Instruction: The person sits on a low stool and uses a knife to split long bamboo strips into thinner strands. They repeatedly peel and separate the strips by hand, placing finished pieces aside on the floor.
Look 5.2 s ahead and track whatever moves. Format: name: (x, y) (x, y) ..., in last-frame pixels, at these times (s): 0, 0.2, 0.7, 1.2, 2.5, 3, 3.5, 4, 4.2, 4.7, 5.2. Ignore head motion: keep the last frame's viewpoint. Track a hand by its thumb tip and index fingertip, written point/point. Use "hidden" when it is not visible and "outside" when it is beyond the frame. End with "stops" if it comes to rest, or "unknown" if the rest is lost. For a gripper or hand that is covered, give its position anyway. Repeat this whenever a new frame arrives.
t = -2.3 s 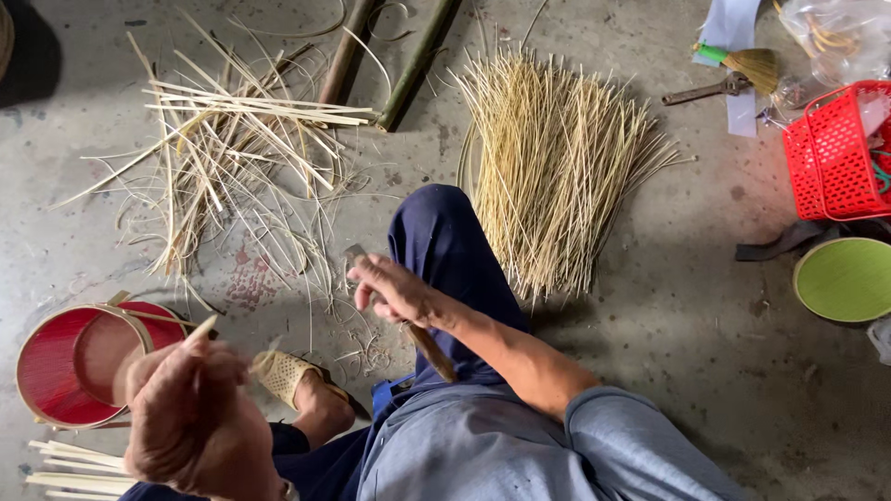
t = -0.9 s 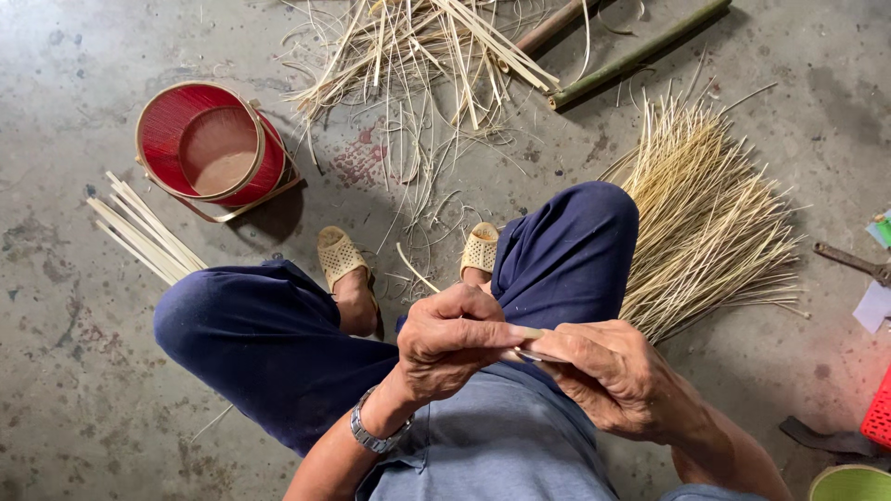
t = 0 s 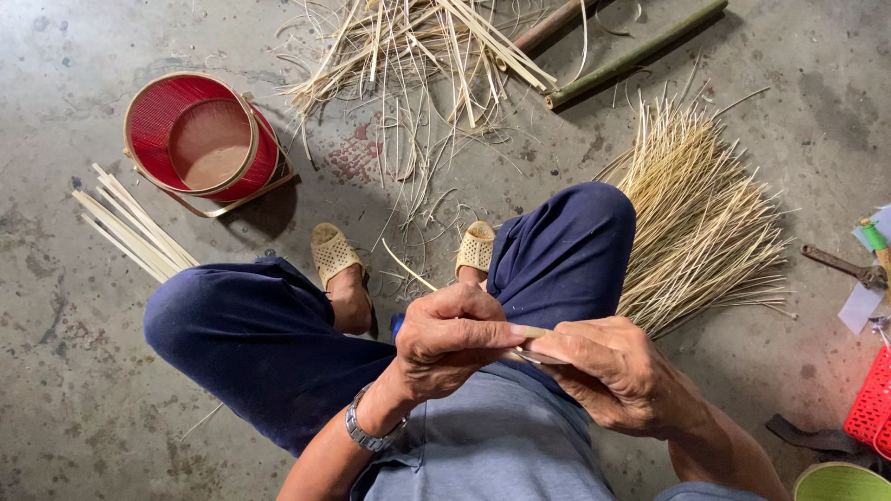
knife with wooden handle: (543, 358) (543, 358) (579, 376) (538, 376) (541, 365) (540, 380) (549, 359) (536, 347) (541, 343) (527, 335) (529, 329)
thin bamboo strip: (445, 296) (445, 297) (434, 300) (437, 310) (436, 308) (427, 314) (430, 322) (426, 325) (448, 318) (472, 325) (507, 324)
left hand: (515, 357)/(519, 331) (517, 357)/(520, 331) (515, 381)/(517, 356) (510, 375)/(512, 354) (513, 367)/(512, 344) (512, 372)/(505, 355) (501, 365)/(504, 330) (516, 345)/(513, 327) (499, 347)/(497, 305) (501, 340)/(501, 312) (506, 332)/(508, 312)
right hand: (542, 376)/(529, 344) (544, 374)/(530, 344) (549, 398)/(535, 361) (544, 398)/(525, 365) (537, 381)/(525, 355) (550, 394)/(534, 353) (544, 374)/(540, 347) (537, 364)/(528, 338) (532, 354)/(530, 336) (527, 349)/(521, 331) (527, 345)/(517, 324)

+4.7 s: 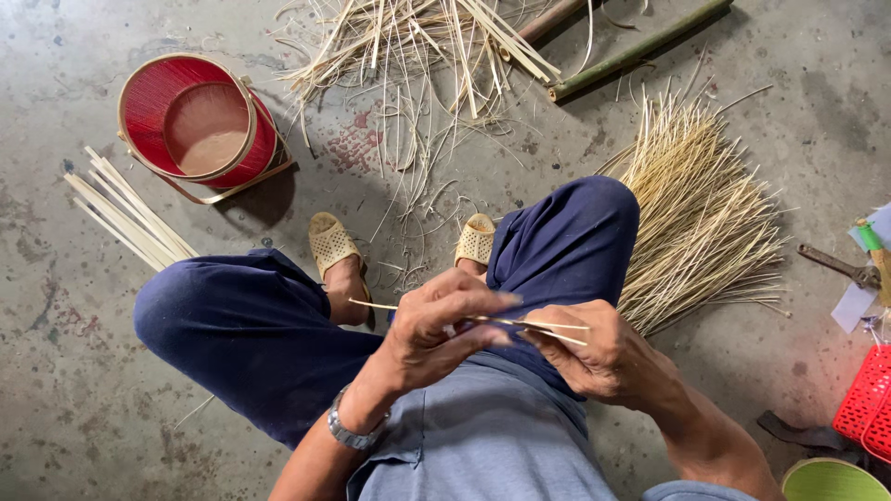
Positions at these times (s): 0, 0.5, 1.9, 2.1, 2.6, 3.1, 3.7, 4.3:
knife with wooden handle: (526, 328) (528, 323) (557, 312) (544, 309) (523, 301) (519, 302) stops
thin bamboo strip: (471, 317) (506, 317) (598, 314) (604, 311) (596, 306) (611, 305) (609, 311) (618, 310)
left hand: (500, 333)/(501, 306) (505, 325)/(508, 305) (482, 315)/(477, 302) (485, 317)/(479, 304) (494, 315)/(488, 303) (493, 322)/(492, 295) (496, 318)/(495, 294) (500, 320)/(500, 298)
right hand: (526, 343)/(520, 325) (525, 339)/(516, 318) (549, 324)/(544, 311) (535, 323)/(525, 311) (516, 320)/(507, 308) (515, 318)/(511, 311) (511, 323)/(500, 314) (516, 326)/(503, 316)

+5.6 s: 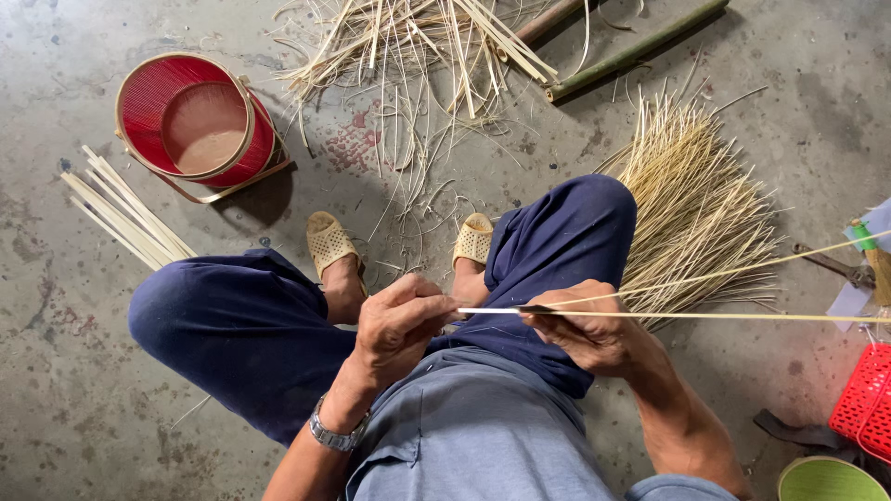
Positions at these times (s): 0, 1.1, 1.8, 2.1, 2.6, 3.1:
knife with wooden handle: (540, 310) (497, 328) (537, 357) (563, 307) (593, 310) (613, 309)
thin bamboo strip: (647, 313) (634, 273) (515, 164) (466, 129) (591, 85) hidden
left hand: (459, 318)/(458, 302) (480, 284)/(508, 262) (511, 192)/(516, 194) (476, 151)/(478, 153) (584, 175)/(588, 154) (416, 202)/(417, 181)
right hand: (533, 325)/(517, 314) (503, 346)/(490, 332) (484, 381)/(484, 382) (527, 277)/(512, 280) (560, 278)/(556, 274) (609, 267)/(616, 268)

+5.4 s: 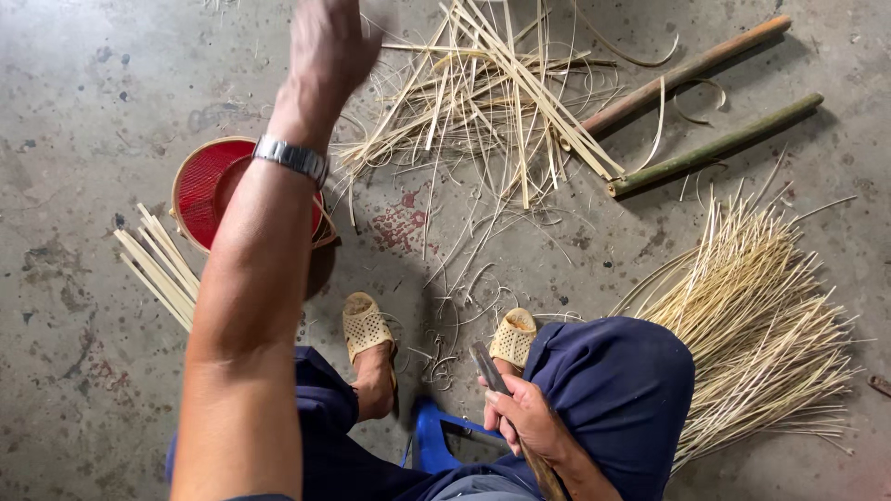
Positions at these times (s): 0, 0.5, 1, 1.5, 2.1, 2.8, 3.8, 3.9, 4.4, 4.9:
knife with wooden handle: (518, 424) (507, 420) (513, 382) (485, 379) (473, 392) (521, 379) (574, 448) (584, 449) (615, 454) (720, 466)
wide pale bamboo strip: hidden hidden hidden hidden (231, 313) (34, 309) (364, 342) (384, 345) (425, 319) (579, 304)
left hand: (368, 62)/outside (291, 313)/(275, 294) (267, 337)/(249, 336) (274, 369)/(252, 374) (293, 371)/(276, 373) (186, 360)/(183, 350) (438, 385)/(452, 376) (427, 367)/(437, 367) (507, 395)/(513, 394) (522, 451)/(524, 428)
right hand: (489, 391)/(474, 379) (488, 393)/(476, 392) (494, 383)/(486, 369) (459, 389)/(445, 367) (433, 397)/(425, 370) (497, 380)/(483, 369) (534, 431)/(531, 424) (543, 429)/(540, 422) (583, 428)/(577, 416) (692, 433)/(683, 428)

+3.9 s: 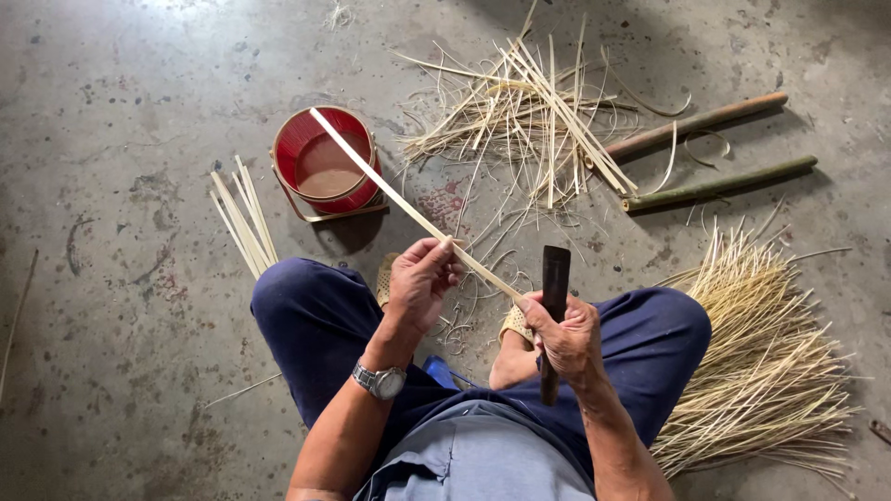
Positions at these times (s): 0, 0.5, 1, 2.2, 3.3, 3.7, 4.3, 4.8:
knife with wooden handle: (553, 323) (576, 328) (655, 340) (563, 384) (593, 418) (556, 402) (571, 386) (575, 384)
wide pale bamboo strip: (418, 217) (450, 206) (560, 211) (499, 303) (497, 307) (505, 311) (547, 363) (552, 363)
left hand: (444, 243)/(451, 247) (500, 278)/(504, 283) (505, 302)/(509, 265) (537, 378)/(552, 348) (527, 397)/(542, 370) (533, 392)/(547, 366) (545, 384)/(565, 354) (551, 373)/(564, 349)
right hand: (523, 303)/(522, 302) (553, 304)/(550, 300) (635, 314)/(630, 314) (559, 398)/(554, 372) (558, 422)/(558, 385) (554, 419)/(549, 381) (561, 393)/(567, 374) (563, 393)/(559, 371)

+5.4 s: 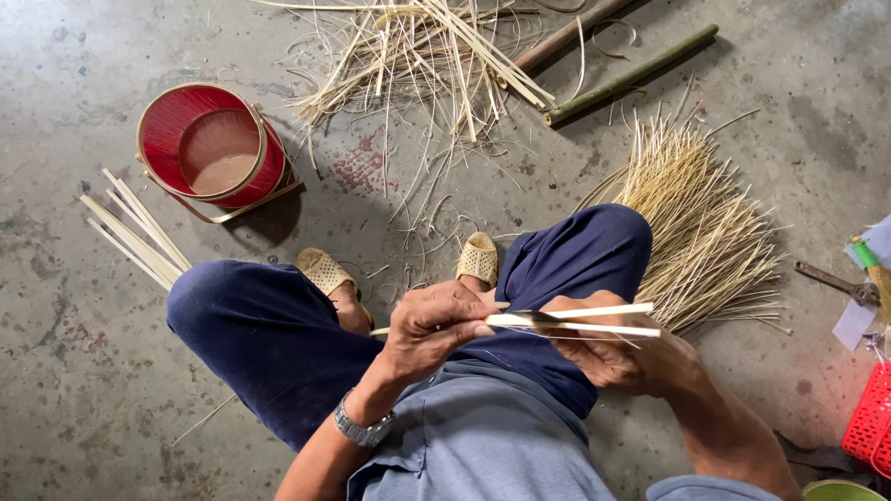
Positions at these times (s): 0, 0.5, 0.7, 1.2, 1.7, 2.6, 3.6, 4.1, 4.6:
knife with wooden handle: (543, 321) (559, 305) (539, 311) (539, 292) (511, 303) (512, 286) (482, 293) (505, 283) (487, 294)
wide pale bamboo strip: (515, 320) (563, 306) (584, 306) (611, 285) (624, 286) (618, 264) (631, 253) (643, 243) (644, 252)
left hand: (490, 332)/(494, 310) (478, 329)/(486, 308) (482, 329)/(484, 315) (475, 325)/(476, 283) (489, 319)/(492, 301) (460, 315)/(460, 289) (452, 310)/(451, 283) (441, 322)/(450, 296) (446, 323)/(452, 301)
right hand: (552, 340)/(541, 320) (558, 329)/(536, 303) (552, 323)/(529, 310) (540, 317)/(522, 308) (515, 326)/(505, 313) (520, 314)/(510, 320) (493, 314)/(496, 317) (514, 308)/(513, 310) (495, 323)/(488, 320)

